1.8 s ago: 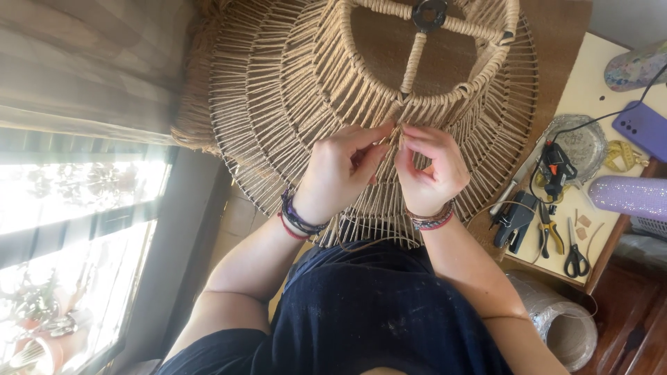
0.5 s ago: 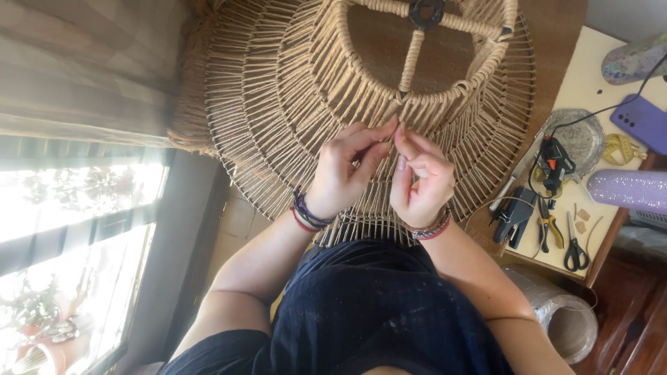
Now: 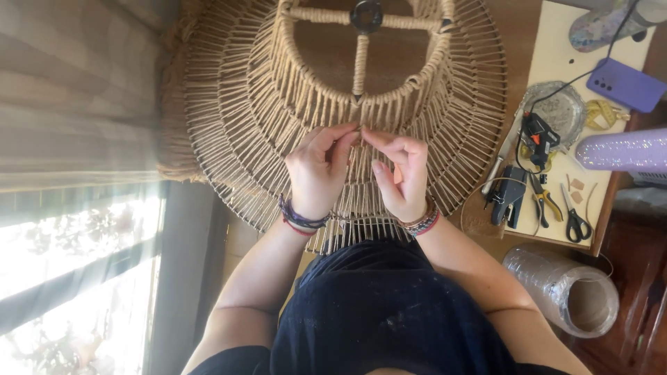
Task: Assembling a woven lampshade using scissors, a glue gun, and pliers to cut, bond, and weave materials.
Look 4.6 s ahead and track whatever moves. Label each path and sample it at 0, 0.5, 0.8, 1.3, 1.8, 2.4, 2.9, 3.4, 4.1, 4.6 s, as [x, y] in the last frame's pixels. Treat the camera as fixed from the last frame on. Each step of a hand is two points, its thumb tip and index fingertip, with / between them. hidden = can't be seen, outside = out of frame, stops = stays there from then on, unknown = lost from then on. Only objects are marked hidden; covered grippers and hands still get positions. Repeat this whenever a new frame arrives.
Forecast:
yellow and black needle-nose pliers: [541, 198] [541, 198] [541, 198] [541, 198] [541, 198] [533, 194] [572, 198] [485, 188] [392, 195] [387, 188]
loose strand of tan twine: [360, 220] [362, 218] [362, 222] [383, 228] [528, 250] [591, 182] [592, 186] [432, 251] [340, 215] [340, 213]
left hand: [355, 132]/[357, 129] [351, 128]/[355, 125] [356, 147]/[352, 127] [364, 168]/[351, 159] [558, 205]/[559, 199] [589, 196]/[592, 206] [582, 205]/[577, 199] [385, 185]/[387, 182] [332, 135]/[335, 141] [334, 136]/[340, 144]
right hand: [373, 159]/[384, 150] [371, 137]/[369, 127] [372, 142]/[367, 131] [407, 176]/[406, 161] [522, 228]/[510, 230] [539, 206]/[549, 194] [577, 210]/[584, 193] [484, 206]/[470, 187] [385, 218]/[372, 191] [386, 214]/[363, 189]

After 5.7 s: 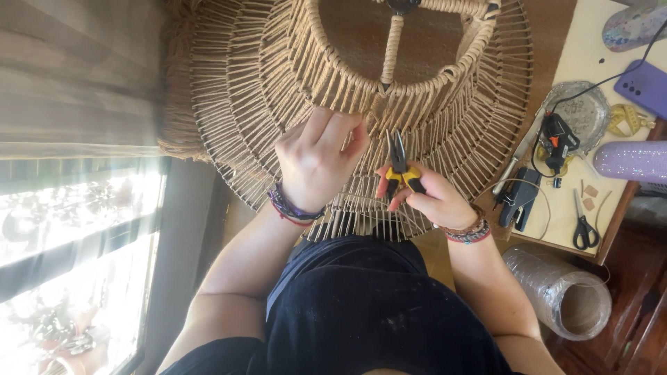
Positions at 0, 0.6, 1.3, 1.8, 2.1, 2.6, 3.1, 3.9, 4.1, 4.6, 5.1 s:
yellow and black needle-nose pliers: [402, 175] [393, 168] [394, 196] [400, 180] [405, 173] [393, 163] [376, 160] [379, 166] [377, 160] stops
loose strand of tan twine: [356, 210] [354, 207] [352, 210] [358, 214] [367, 213] [357, 209] [354, 208] [358, 209] [358, 209] [353, 217] [352, 225]
left hand: [353, 120]/[356, 129] [354, 118]/[358, 129] [367, 127]/[373, 126] [364, 118]/[379, 117] [364, 118]/[380, 116] [358, 122]/[365, 121] [366, 131]/[363, 130] [365, 131]/[364, 135] [364, 133]/[362, 136] [370, 136]/[363, 132] [364, 133]/[362, 148]
right hand: [408, 198]/[381, 175] [403, 194]/[373, 170] [403, 226]/[374, 212] [404, 205]/[373, 183] [411, 195]/[381, 181] [400, 182]/[374, 168] [377, 174]/[367, 163] [381, 191]/[363, 167] [379, 183]/[367, 161] [378, 176]/[370, 180] [375, 170]/[367, 174]

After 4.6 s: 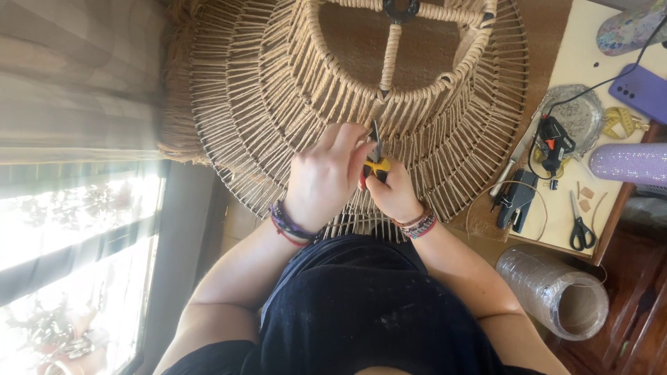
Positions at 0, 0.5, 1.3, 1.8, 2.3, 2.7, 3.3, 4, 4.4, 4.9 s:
yellow and black needle-nose pliers: [377, 162] [377, 160] [378, 163] [381, 166] [396, 163] [390, 162] [384, 163] [384, 164] [384, 164] [406, 176]
loose strand of tan twine: [354, 221] [353, 228] [352, 215] [355, 213] [366, 212] [363, 220] [357, 225] [360, 221] [361, 225] [362, 215]
left hand: [371, 142]/[364, 138] [365, 138]/[363, 153] [361, 134]/[365, 128] [362, 135]/[379, 120] [361, 131]/[380, 117] [379, 145]/[382, 118] [373, 137]/[382, 123] [372, 141]/[383, 121] [370, 144]/[381, 120] [372, 140]/[367, 131]
right hand: [378, 180]/[370, 184] [375, 174]/[367, 178] [378, 174]/[365, 178] [381, 191]/[357, 164] [402, 182]/[376, 161] [395, 180]/[371, 166] [392, 186]/[366, 156] [385, 178]/[372, 177] [383, 178]/[367, 170] [407, 193]/[388, 182]

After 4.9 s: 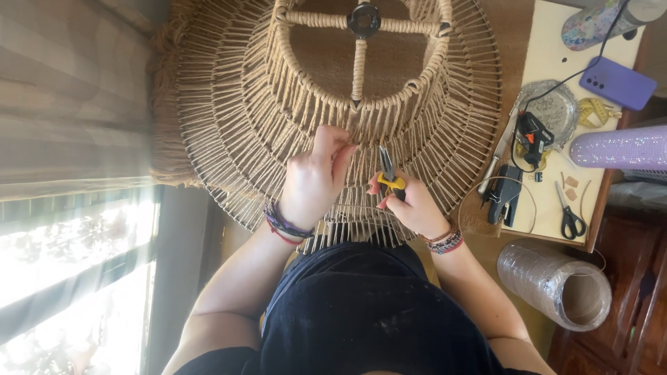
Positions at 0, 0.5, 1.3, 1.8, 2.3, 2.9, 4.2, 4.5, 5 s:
yellow and black needle-nose pliers: [391, 180] [397, 182] [490, 193] [570, 206] [520, 203] stops
black and orange glue gun: [534, 134] [534, 134] [534, 134] [534, 134] [534, 134] [548, 121] [465, 177] [470, 177] [457, 176]
loose strand of tan twine: [349, 221] [352, 221] [426, 220] [558, 201] [570, 216] [561, 240] [343, 246] [334, 222] [329, 222]
left hand: [352, 149]/[346, 141] [343, 154]/[342, 156] [407, 181]/[413, 174] [539, 185]/[540, 185] [572, 178]/[585, 183] [561, 177]/[562, 177] [335, 153]/[336, 157] [339, 165]/[338, 173] [341, 151]/[342, 155]
right hand: [394, 197]/[374, 188] [397, 198]/[381, 189] [448, 206]/[454, 193] [515, 220]/[540, 211] [535, 168]/[545, 171] [537, 139]/[553, 133] [405, 179]/[426, 193] [413, 182]/[428, 193] [407, 185]/[425, 193]

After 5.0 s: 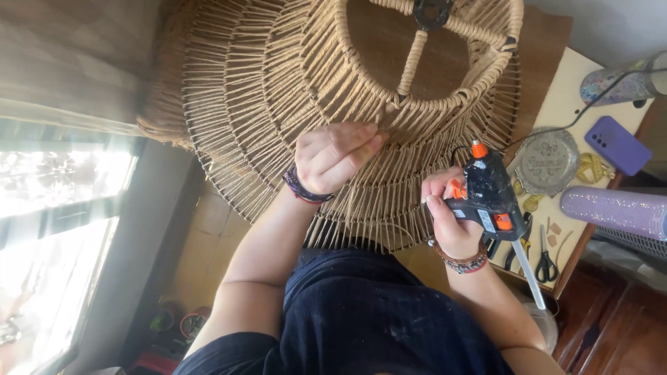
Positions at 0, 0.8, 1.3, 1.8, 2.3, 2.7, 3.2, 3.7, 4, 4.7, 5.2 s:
black and orange glue gun: [486, 196] [469, 189] [439, 178] [457, 167] [472, 174] [403, 212] [388, 203] [385, 198] [385, 196] [389, 202] [393, 202]
loose strand of tan twine: [348, 214] [355, 246] [321, 268] [291, 241] [277, 224] [276, 216] [277, 213] stops
left hand: [381, 141]/[379, 146] [386, 146]/[377, 150] [381, 144]/[366, 141] [376, 139]/[364, 120] [380, 144]/[375, 137] stops
right hand: [430, 193]/[445, 206] [419, 188]/[437, 204] [391, 143]/[402, 134] [389, 142]/[397, 144] [423, 168]/[425, 163] [386, 208]/[402, 196] [375, 194]/[392, 201] [373, 187]/[391, 198] [372, 184]/[390, 196] [379, 190]/[395, 201] [382, 188]/[397, 202]

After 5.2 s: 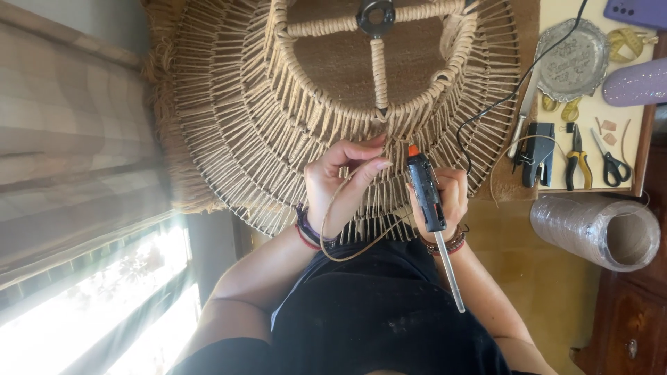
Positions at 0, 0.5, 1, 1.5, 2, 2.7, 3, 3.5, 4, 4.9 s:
black and orange glue gun: [425, 192] [518, 146] [542, 94] [549, 100] stops
loose strand of tan twine: [328, 255] [334, 198] [350, 202] [365, 270] [346, 259] [344, 257] [346, 256] [361, 252] [362, 252] [353, 257]
left hand: [392, 156]/[382, 153] [379, 153]/[371, 150] [372, 158]/[367, 160] [381, 150]/[377, 149] [389, 152]/[381, 151] [371, 158]/[367, 162] [380, 163]/[370, 166] [388, 158]/[373, 152] [378, 152]/[374, 158] [348, 161]/[367, 148]
right hand: [409, 181]/[429, 187] [514, 156]/[529, 142] [555, 108]/[565, 86] [414, 162]/[408, 140] [398, 161]/[392, 138] [399, 166]/[387, 142] [398, 168]/[389, 143] [397, 171]/[387, 147] [396, 140]/[392, 138] [392, 138]/[390, 138]

